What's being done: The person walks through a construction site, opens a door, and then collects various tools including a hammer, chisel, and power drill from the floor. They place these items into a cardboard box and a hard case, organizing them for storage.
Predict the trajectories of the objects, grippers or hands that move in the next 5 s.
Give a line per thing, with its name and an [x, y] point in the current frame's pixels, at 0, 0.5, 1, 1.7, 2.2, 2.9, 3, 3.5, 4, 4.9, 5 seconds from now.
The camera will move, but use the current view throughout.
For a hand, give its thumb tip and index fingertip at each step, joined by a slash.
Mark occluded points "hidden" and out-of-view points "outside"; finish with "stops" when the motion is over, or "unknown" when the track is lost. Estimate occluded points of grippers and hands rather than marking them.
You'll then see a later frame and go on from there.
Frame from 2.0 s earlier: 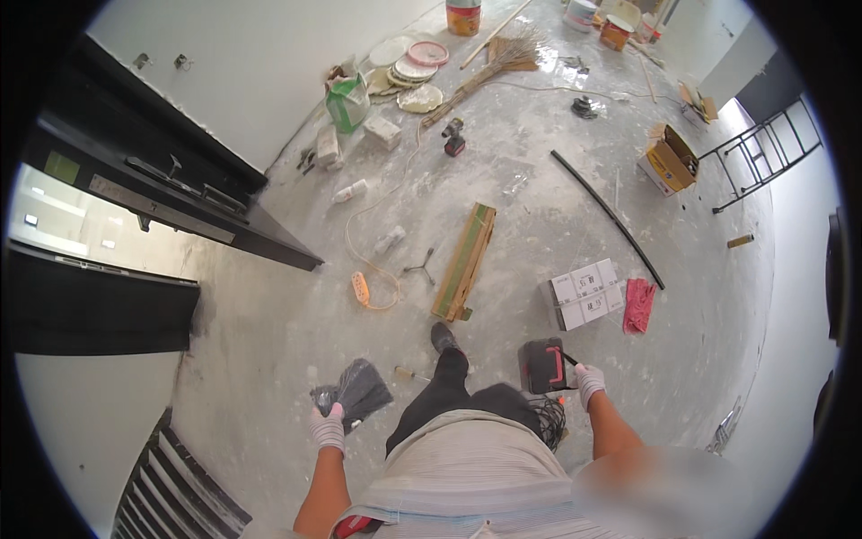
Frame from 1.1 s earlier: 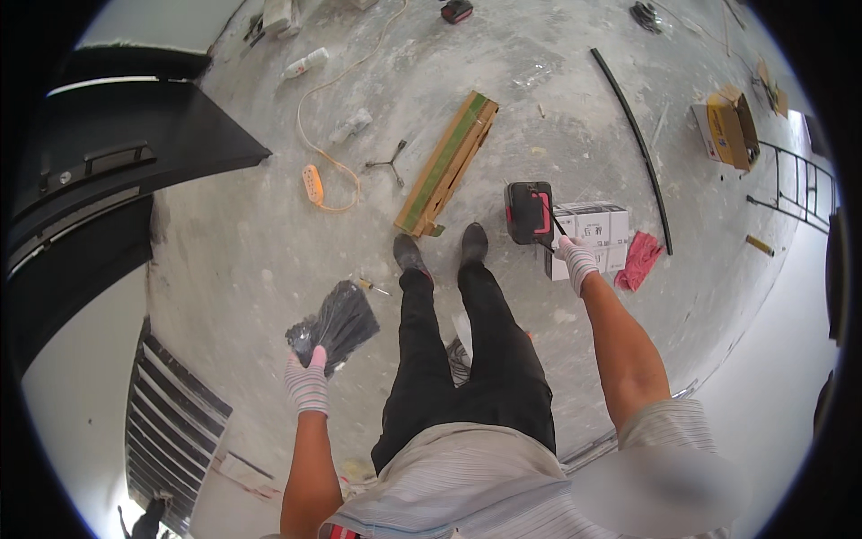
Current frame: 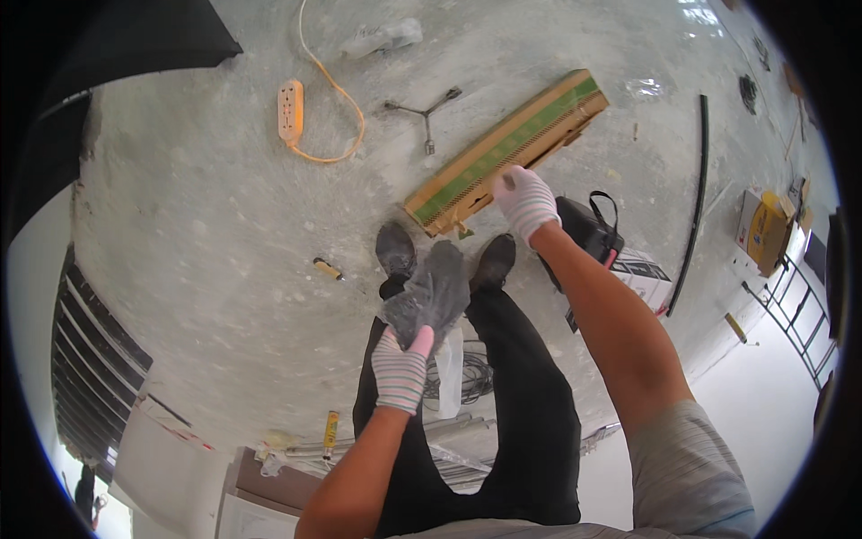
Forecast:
dark grey item in a clear plastic bag: [431, 294] [435, 268] [442, 267] [457, 301] [406, 319] [409, 308] [415, 303] [439, 308] [375, 342] [239, 424] [238, 420]
Y-shaped metal socket wrench: [426, 113] [429, 113] [430, 118] [333, 255] [322, 288] [316, 253] [309, 245] [450, 228] [601, 383] [633, 416] [637, 424]
yellow-handled screwdriver: [330, 269] [330, 269] [330, 269] [330, 269] [326, 263] [332, 255] [325, 252] [447, 249] [569, 385] [601, 421] [611, 423]
left hand: [427, 329]/[417, 315] [443, 306]/[441, 305] [452, 301]/[449, 304] [479, 332]/[470, 331] [433, 343]/[432, 337] [434, 347]/[426, 341] [441, 336]/[429, 335] [438, 346]/[430, 329] [352, 384]/[336, 356] [196, 432]/[202, 446] [194, 434]/[201, 449]
right hand: [502, 179]/[509, 179] [430, 135]/[445, 135] [433, 139]/[448, 137] [364, 249]/[364, 244] [324, 285]/[348, 269] [345, 247]/[344, 241] [344, 243]/[344, 236] [453, 276]/[468, 256] [558, 415]/[563, 392] [588, 437]/[580, 431] [599, 438]/[589, 431]

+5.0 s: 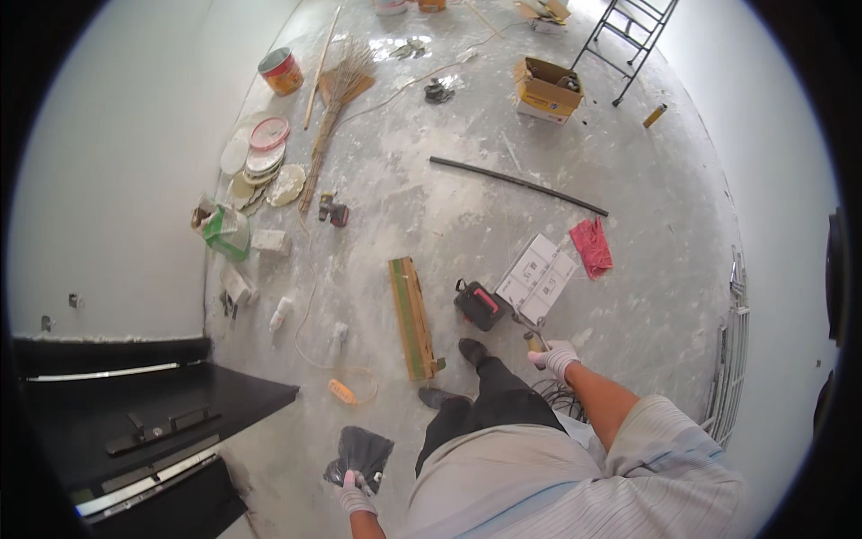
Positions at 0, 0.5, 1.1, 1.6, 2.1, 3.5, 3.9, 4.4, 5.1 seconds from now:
dark grey item in a clear plastic bag: [361, 455] [367, 476] [404, 501] [421, 524] [453, 501] [424, 514] hidden hidden [324, 439]
Y-shaped metal socket wrench: [531, 327] [510, 310] [507, 287] [499, 297] [419, 251] [455, 304] [501, 320] [543, 344] [528, 253]
yellow-handled screwdriver: [535, 342] [514, 324] [516, 302] [503, 301] [431, 255] [462, 316] [505, 337] [542, 360] [526, 271]
left hand: [349, 469]/[354, 475] [357, 493]/[355, 493] [399, 518]/[403, 520] [418, 518]/[423, 520] [461, 509]/[466, 515] [427, 533]/[432, 532] unknown
right hand: [530, 356]/[537, 358] [512, 337]/[518, 334] [517, 317]/[522, 314] [509, 295]/[519, 293] [440, 267]/[451, 265] [464, 332]/[473, 327] [499, 351]/[509, 350] [532, 369]/[538, 374] [516, 283]/[523, 287]

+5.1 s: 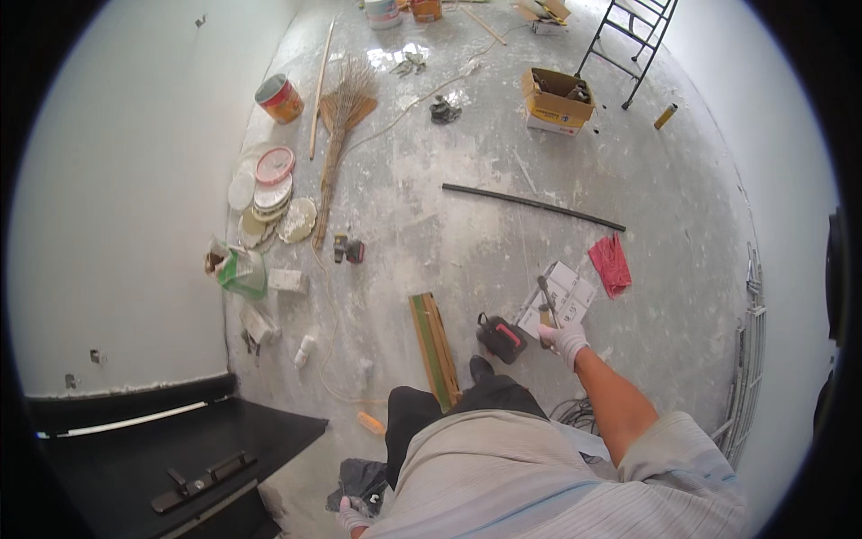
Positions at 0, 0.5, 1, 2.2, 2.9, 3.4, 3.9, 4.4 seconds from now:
dark grey item in a clear plastic bag: [360, 482] [310, 399] [261, 264] [431, 86] [508, 45] [500, 58] stops
Y-shaped metal socket wrench: [548, 298] [545, 333] [531, 289] [607, 199] [617, 84] [592, 49] [589, 43] [582, 51]
yellow-handled screwdriver: [547, 317] [541, 355] [520, 320] [586, 236] [607, 114] [579, 82] [572, 73] [569, 68]
left hand: [341, 497]/[347, 501] [293, 402]/[290, 405] [247, 272]/[247, 276] [413, 77]/[406, 74] [498, 39]/[493, 41] [493, 52]/[489, 53] stops
right hand: [537, 330]/[544, 330] [534, 362]/[538, 368] [504, 321]/[509, 329] [578, 231]/[577, 240] [600, 108]/[600, 117] [574, 74]/[577, 82] [571, 67]/[571, 70] [567, 75]/[564, 79]

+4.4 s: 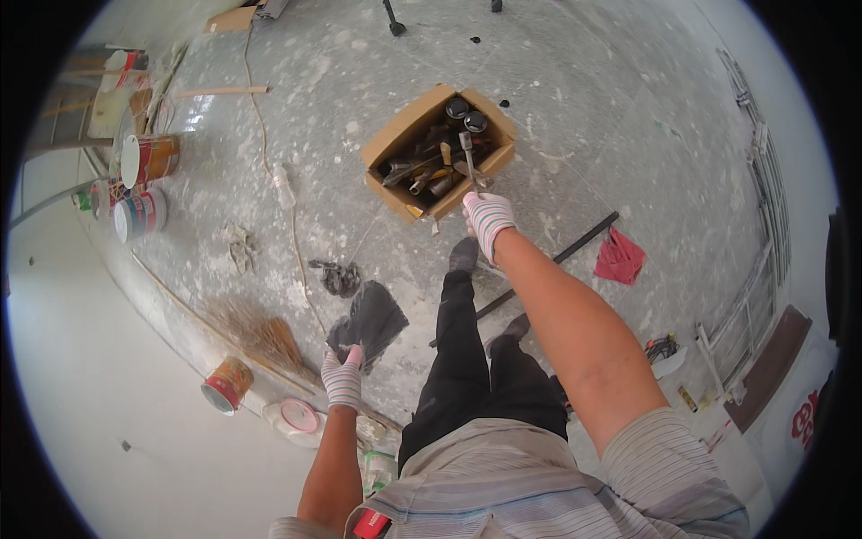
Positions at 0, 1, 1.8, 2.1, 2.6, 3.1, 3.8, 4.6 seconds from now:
dark grey item in a clear plastic bag: [369, 321] [517, 302] [622, 434] [634, 446] [572, 458] [564, 455] [565, 439] [630, 423]
Y-shaped metal socket wrench: [470, 164] [501, 199] hidden hidden hidden hidden hidden hidden
left hand: [358, 346]/[350, 339] [508, 341]/[486, 326] [612, 439]/[617, 433] [636, 469]/[651, 465] outside unknown
right hand: [465, 195]/[464, 203] [569, 336]/[580, 314] [619, 438]/[619, 434] [612, 439]/[608, 437] [570, 464]/[566, 461] [564, 466]/[559, 464] [557, 463]/[550, 462] [622, 436]/[613, 433]

